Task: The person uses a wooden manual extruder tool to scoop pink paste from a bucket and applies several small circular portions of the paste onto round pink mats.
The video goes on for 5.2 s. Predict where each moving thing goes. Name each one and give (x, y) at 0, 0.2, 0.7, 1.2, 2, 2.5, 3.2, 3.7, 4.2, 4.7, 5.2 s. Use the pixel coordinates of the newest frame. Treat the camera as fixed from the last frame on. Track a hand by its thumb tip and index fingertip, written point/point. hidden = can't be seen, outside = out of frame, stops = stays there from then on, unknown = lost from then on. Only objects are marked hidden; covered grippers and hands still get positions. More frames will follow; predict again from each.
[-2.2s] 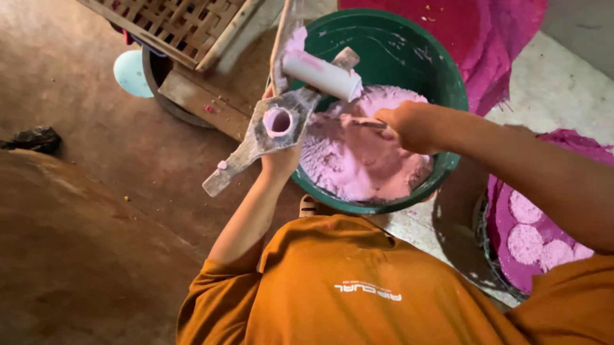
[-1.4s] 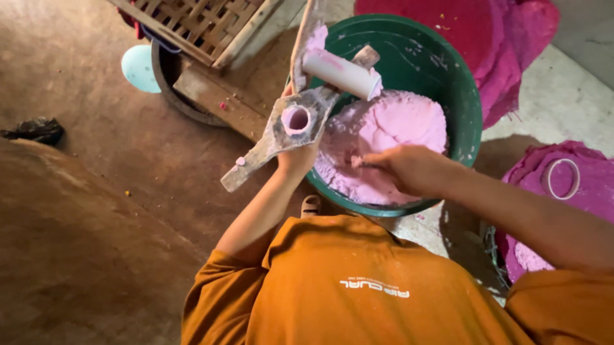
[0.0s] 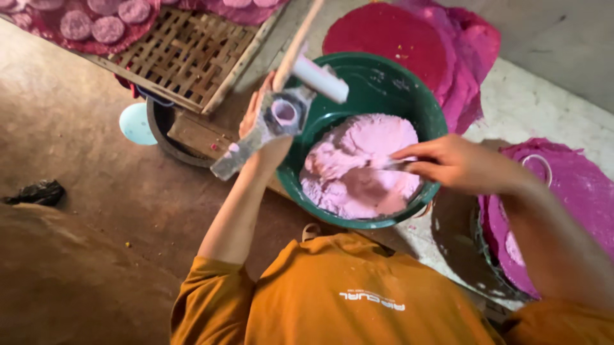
wooden extruder body with brass barrel: (282, 113) (316, 144) (327, 162) (304, 118) (314, 133) (310, 161) (310, 156) (284, 133) (305, 124) (267, 79) (437, 213)
wooden plunger with white piston: (296, 63) (347, 88) (366, 133) (315, 66) (336, 86) (349, 123) (349, 111) (300, 78) (308, 49) (300, 27) (597, 223)
wooden spatula: (393, 165) (416, 148) (428, 172) (355, 186) (437, 121) (418, 165) (467, 167) (456, 166) (375, 142) (343, 179) (341, 187)
left hand: (300, 106)/(273, 72) (340, 141)/(322, 97) (340, 162)/(346, 123) (320, 112)/(309, 81) (327, 128)/(313, 84) (335, 162)/(331, 133) (331, 155)/(314, 108) (310, 121)/(290, 90) (322, 122)/(303, 100) (296, 98)/(293, 75) (456, 238)/(467, 217)
right hand: (414, 171)/(398, 160) (426, 154)/(408, 140) (401, 183)/(390, 172) (374, 196)/(364, 168) (413, 133)/(402, 124) (384, 180)/(374, 167) (428, 173)/(420, 161) (421, 165)/(411, 136) (383, 159)/(379, 137) (363, 201)/(348, 170) (612, 256)/outside

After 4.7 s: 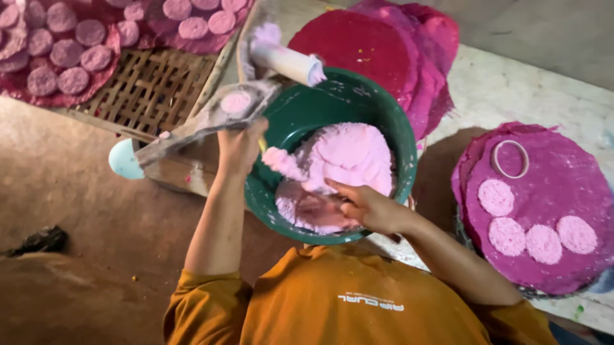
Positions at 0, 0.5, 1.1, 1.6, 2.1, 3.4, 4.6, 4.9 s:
wooden extruder body with brass barrel: (235, 104) (412, 211) (553, 257) outside outside (567, 190) (535, 169) (550, 174)
wooden plunger with white piston: (259, 53) (549, 201) outside outside outside (610, 180) (562, 170) (579, 171)
wooden spatula: (324, 190) (324, 196) (323, 204) stops
stack of round pink mats on turntable: (532, 206) (532, 206) (532, 206) (532, 206) (535, 210) (592, 196) stops
left hand: (265, 119)/(259, 98) (433, 233)/(441, 211) (559, 272)/(559, 254) outside (474, 182)/(463, 161) (543, 119)/(560, 107) (503, 104)/(518, 108) (511, 110)/(528, 113)
right hand: (344, 208)/(327, 181) (567, 230)/(568, 156) outside outside outside outside/(604, 235) (591, 193)/(578, 227) (603, 191)/(593, 224)

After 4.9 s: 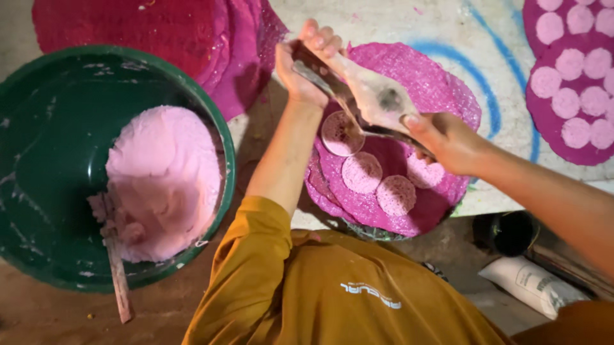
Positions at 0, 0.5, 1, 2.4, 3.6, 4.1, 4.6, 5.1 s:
wooden extruder body with brass barrel: (355, 113) (335, 101) (444, 126) (432, 134) (454, 115) (405, 112) (411, 108) (415, 120)
wooden plunger with white piston: (382, 100) (370, 103) (481, 146) (468, 118) (488, 103) (422, 94) (429, 93) (431, 106)
white ring mold: (342, 133) (342, 133) (342, 136) (405, 127) stops
left hand: (289, 39)/(308, 38) (277, 16)/(303, 17) (336, 160)/(333, 110) (359, 26)/(428, 22) (425, 95)/(421, 64) (325, 28)/(352, 43) (348, 33)/(364, 49) (350, 45)/(366, 61)
right hand: (407, 119)/(414, 151) (396, 125)/(388, 141) (485, 193)/(439, 159) (493, 135)/(474, 170) (510, 125)/(472, 149) (448, 106)/(456, 144) (453, 106)/(456, 117) (455, 117)/(462, 142)

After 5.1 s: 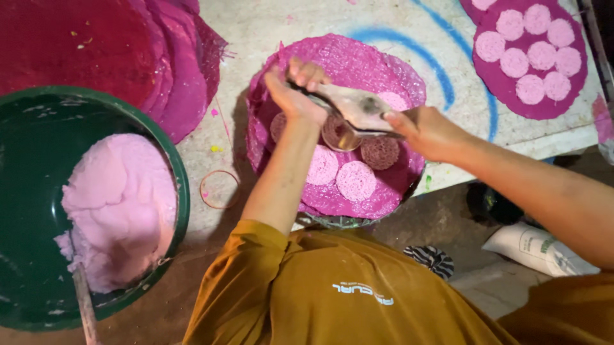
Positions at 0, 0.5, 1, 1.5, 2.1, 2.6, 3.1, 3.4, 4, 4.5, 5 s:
wooden extruder body with brass barrel: (353, 123) (350, 107) (362, 93) (421, 104) (448, 126) (439, 131) (317, 303) outside outside outside outside
wooden plunger with white piston: (365, 107) (362, 90) (380, 85) (440, 108) (468, 128) (458, 133) (357, 312) outside outside outside outside
wooden spatula: (82, 290) (82, 290) (82, 290) (82, 290) (82, 290) (82, 290) (82, 290) (82, 290) (82, 290) (105, 297) (82, 180)
white ring mold: (342, 131) (342, 131) (337, 129) (333, 130) (324, 128) (296, 86) (294, 81) stops
left hand: (276, 63)/(294, 75) (273, 42)/(294, 56) (324, 96)/(326, 106) (320, 147)/(330, 125) (333, 156)/(318, 100) (337, 126)/(317, 52) (331, 336)/(335, 285) outside outside outside outside
right hand: (388, 114)/(404, 137) (384, 101)/(392, 112) (403, 101)/(402, 123) (455, 135)/(416, 141) (470, 163)/(431, 161) (456, 169)/(426, 163) (379, 323)/(350, 263) outside outside outside/(8, 330) (46, 230)/outside

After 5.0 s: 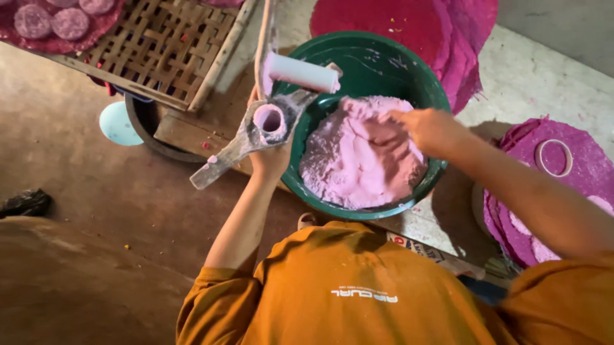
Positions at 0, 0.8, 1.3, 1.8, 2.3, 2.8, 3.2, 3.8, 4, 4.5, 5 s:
wooden extruder body with brass barrel: (269, 121) (325, 153) (322, 150) (320, 148) (303, 135) (303, 132) (316, 139) (300, 104) (316, 106) (301, 68) (559, 229)
wooden plunger with white piston: (270, 66) (368, 107) (364, 105) (366, 97) (337, 82) (332, 83) (348, 91) (313, 38) (324, 36) (327, 13) outside
wooden spatula: (389, 120) (457, 131) (463, 154) (458, 156) (471, 147) (473, 161) (413, 158) (367, 150) (365, 145) (369, 177) (361, 170)
left hand: (295, 114)/(271, 90) (344, 151)/(341, 114) (338, 154)/(330, 110) (335, 143)/(328, 96) (322, 131)/(315, 99) (320, 135)/(312, 91) (330, 140)/(319, 93) (316, 103)/(303, 75) (328, 99)/(315, 72) (327, 97)/(329, 77) (577, 259)/(589, 235)
right hand: (406, 135)/(386, 114) (420, 151)/(404, 144) (423, 176)/(400, 151) (426, 175)/(414, 156) (465, 159)/(434, 133) (453, 173)/(429, 150) (386, 166)/(378, 153) (385, 169)/(379, 151) (373, 155)/(371, 132) (393, 165)/(396, 121) outside

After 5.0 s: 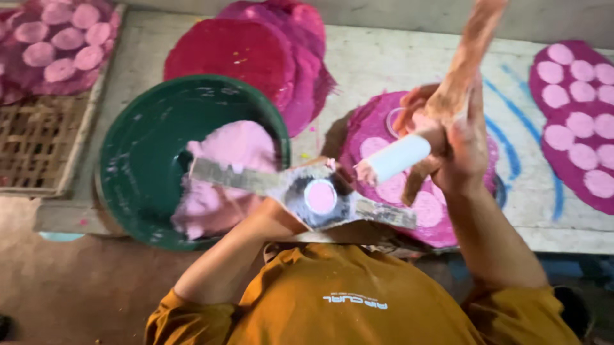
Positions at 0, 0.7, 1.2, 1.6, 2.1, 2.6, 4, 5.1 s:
wooden extruder body with brass barrel: (319, 196) (432, 229) (433, 194) (478, 176) (479, 149) (460, 154) (384, 152) (367, 132)
wooden plunger with white piston: (441, 129) (523, 246) (497, 216) (523, 205) (525, 183) (504, 188) (419, 129) (389, 123)
white ring mold: (403, 123) (403, 123) (403, 123) (403, 123) (403, 123) (337, 161) (361, 139) (361, 139)
stack of round pink mats on turntable: (417, 168) (417, 168) (417, 168) (388, 175) (384, 155) (395, 110) stops
left hand: (341, 217)/(341, 193) (452, 248)/(448, 228) (443, 234)/(453, 216) (354, 126)/(349, 126) (329, 186)/(312, 170) (328, 148)/(324, 144) (339, 95)/(355, 79) (316, 88)/(330, 85)
right hand: (457, 118)/(435, 73) (530, 256)/(540, 226) (523, 255)/(466, 219) (492, 244)/(481, 208) (473, 214)/(458, 181) (450, 217)/(443, 185) (450, 149)/(422, 182) (410, 137)/(422, 168)

